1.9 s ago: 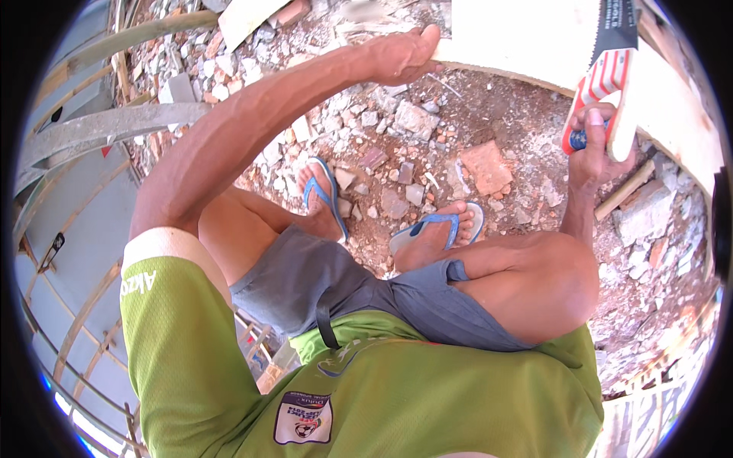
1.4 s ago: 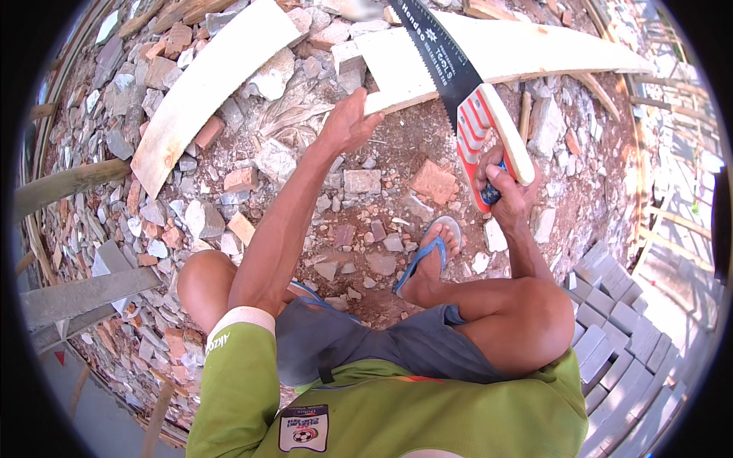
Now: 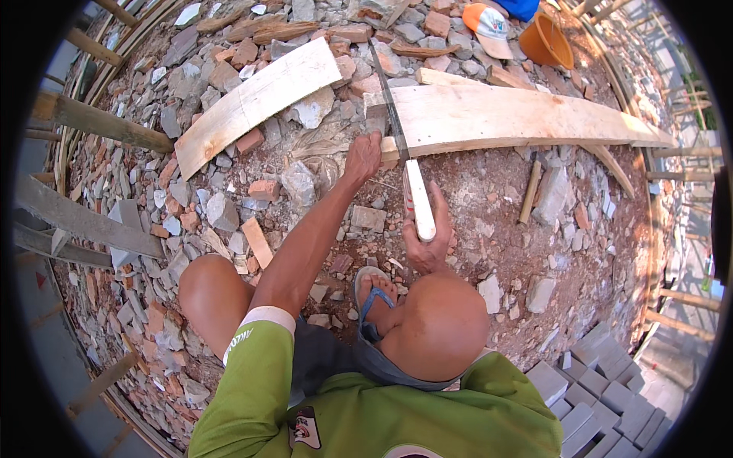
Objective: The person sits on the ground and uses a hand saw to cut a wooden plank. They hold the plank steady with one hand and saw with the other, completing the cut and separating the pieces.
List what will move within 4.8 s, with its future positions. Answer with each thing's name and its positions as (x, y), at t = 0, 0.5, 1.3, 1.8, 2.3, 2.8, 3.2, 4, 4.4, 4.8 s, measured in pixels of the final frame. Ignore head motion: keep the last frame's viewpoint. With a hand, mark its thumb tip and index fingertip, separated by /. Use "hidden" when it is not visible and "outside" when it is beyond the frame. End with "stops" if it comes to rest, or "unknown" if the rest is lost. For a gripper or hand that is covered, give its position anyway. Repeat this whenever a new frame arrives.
hand saw with red and white handle: (407, 151) (413, 193) (413, 185) (408, 154) (406, 154) (407, 176) (410, 134) (415, 184) (420, 206) (415, 173)
right hand: (412, 218)/(431, 188) (416, 271)/(440, 245) (433, 250)/(443, 232) (424, 214)/(431, 200) (412, 220)/(430, 195) (422, 255)/(441, 232) (412, 202)/(425, 180) (424, 255)/(438, 233) (430, 278)/(446, 253) (424, 244)/(437, 221)

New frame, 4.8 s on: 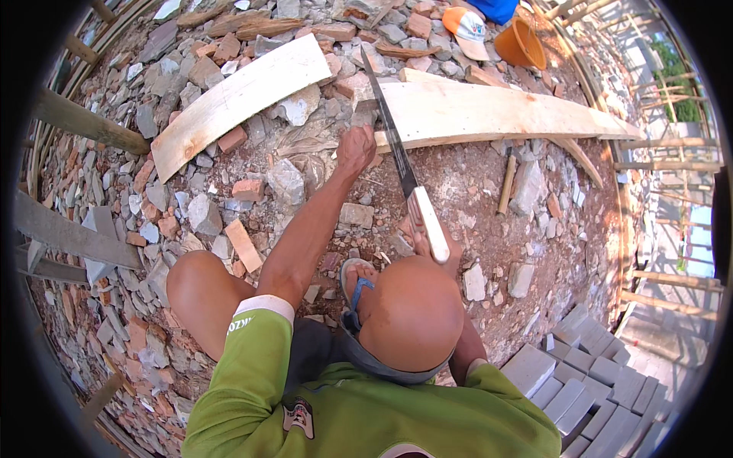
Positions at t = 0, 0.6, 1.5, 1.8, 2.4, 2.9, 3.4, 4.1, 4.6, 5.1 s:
hand saw with red and white handle: (404, 166) (414, 203) (402, 147) (408, 143) (388, 120) (404, 167) (395, 142) (407, 209) (408, 205) (409, 197)
right hand: (416, 234)/(426, 212) (418, 266)/(430, 242) (421, 213)/(426, 193) (421, 211)/(425, 193) (403, 185)/(411, 168) (418, 243)/(430, 219) (399, 217)/(411, 194) (415, 261)/(423, 241) (415, 259)/(420, 236) (414, 258)/(426, 235)

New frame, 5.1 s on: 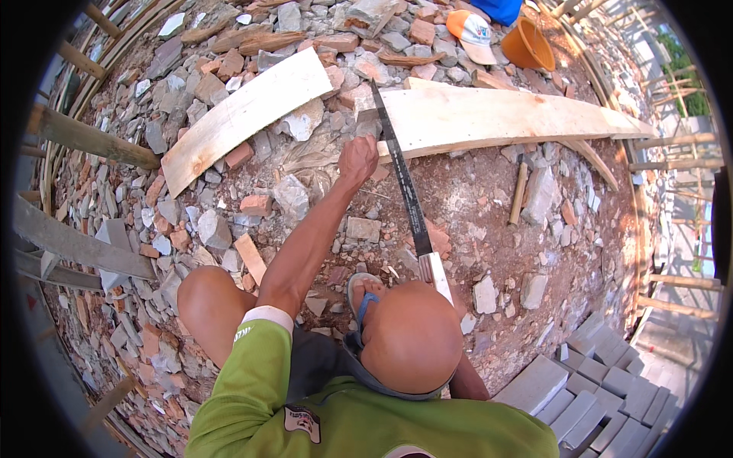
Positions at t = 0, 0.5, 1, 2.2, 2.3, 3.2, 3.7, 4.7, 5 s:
hand saw with red and white handle: (413, 211) (408, 213) (412, 206) (391, 149) (390, 130) (413, 217) (412, 216) (413, 216) (384, 134)
right hand: (419, 272)/(431, 249) (415, 270)/(426, 246) (414, 259)/(419, 242) (401, 219)/(406, 202) (396, 202)/(401, 185) (418, 287)/(432, 258) (408, 282)/(419, 256) (410, 260)/(416, 234) (397, 200)/(403, 173)

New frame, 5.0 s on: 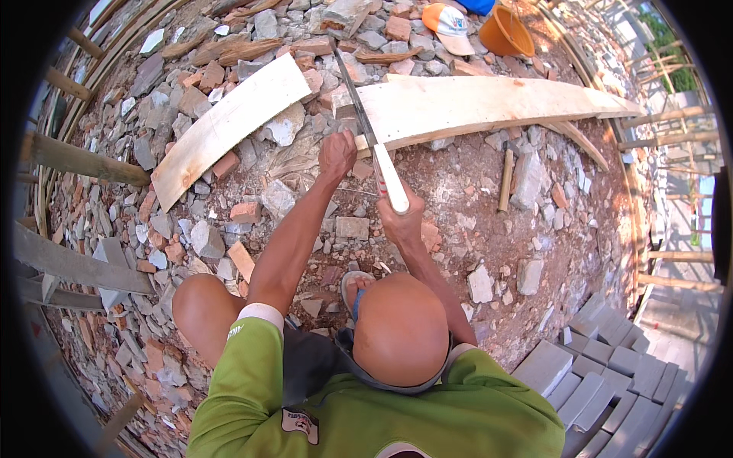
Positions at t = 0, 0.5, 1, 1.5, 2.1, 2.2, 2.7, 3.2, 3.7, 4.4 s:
hand saw with red and white handle: (369, 132) (370, 130) (374, 139) (368, 123) (383, 172) (395, 207) (397, 205) (396, 206) (392, 204) (390, 206)
right hand: (386, 196)/(390, 169) (387, 191)/(389, 167) (391, 214)/(394, 194) (383, 185)/(387, 160) (405, 260)/(412, 235) (406, 265)/(411, 239) (406, 263)/(413, 234) (410, 271)/(417, 242) (395, 246)/(403, 217) (395, 245)/(399, 220)

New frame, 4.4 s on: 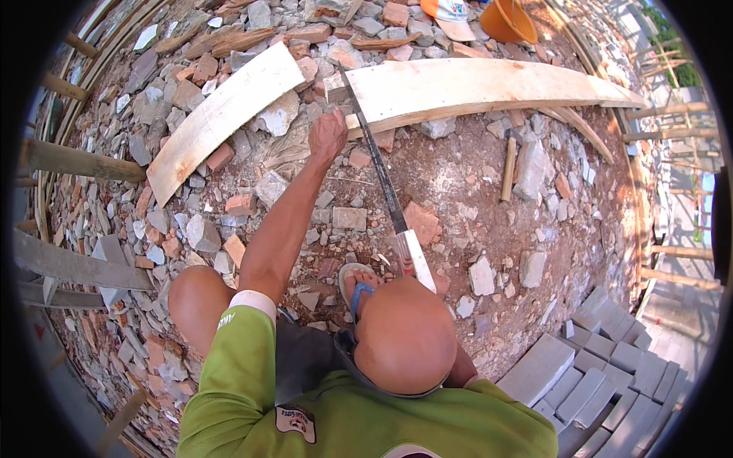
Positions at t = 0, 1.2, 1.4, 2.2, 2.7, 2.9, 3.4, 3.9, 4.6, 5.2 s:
hand saw with red and white handle: (388, 195) (388, 191) (366, 124) (386, 186) (388, 197) (388, 194) (373, 139) (371, 138) (379, 150) (378, 165)
right hand: (394, 236)/(397, 209) (396, 248)/(397, 227) (382, 193)/(390, 160) (392, 241)/(398, 212) (401, 261)/(405, 238) (398, 247)/(404, 219) (387, 213)/(395, 181) (388, 210)/(396, 179) (393, 226)/(403, 195) (394, 250)/(401, 219)

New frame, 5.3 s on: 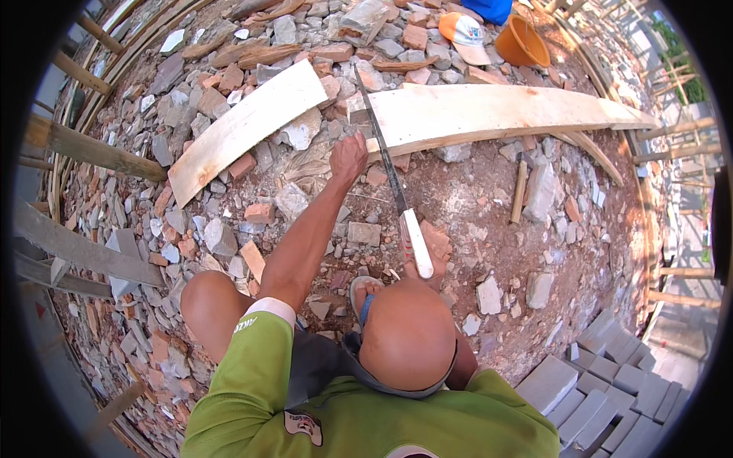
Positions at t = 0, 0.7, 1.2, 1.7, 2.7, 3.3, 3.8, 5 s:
hand saw with red and white handle: (393, 181) (403, 210) (403, 210) (401, 207) (403, 224) (400, 221) (386, 159) (399, 196)
right hand: (409, 261)/(416, 233) (409, 259)/(416, 231) (410, 274)/(417, 249) (404, 256)/(411, 227) (406, 253)/(415, 223) (410, 275)/(418, 247) (394, 232)/(404, 201) (418, 266)/(432, 236)

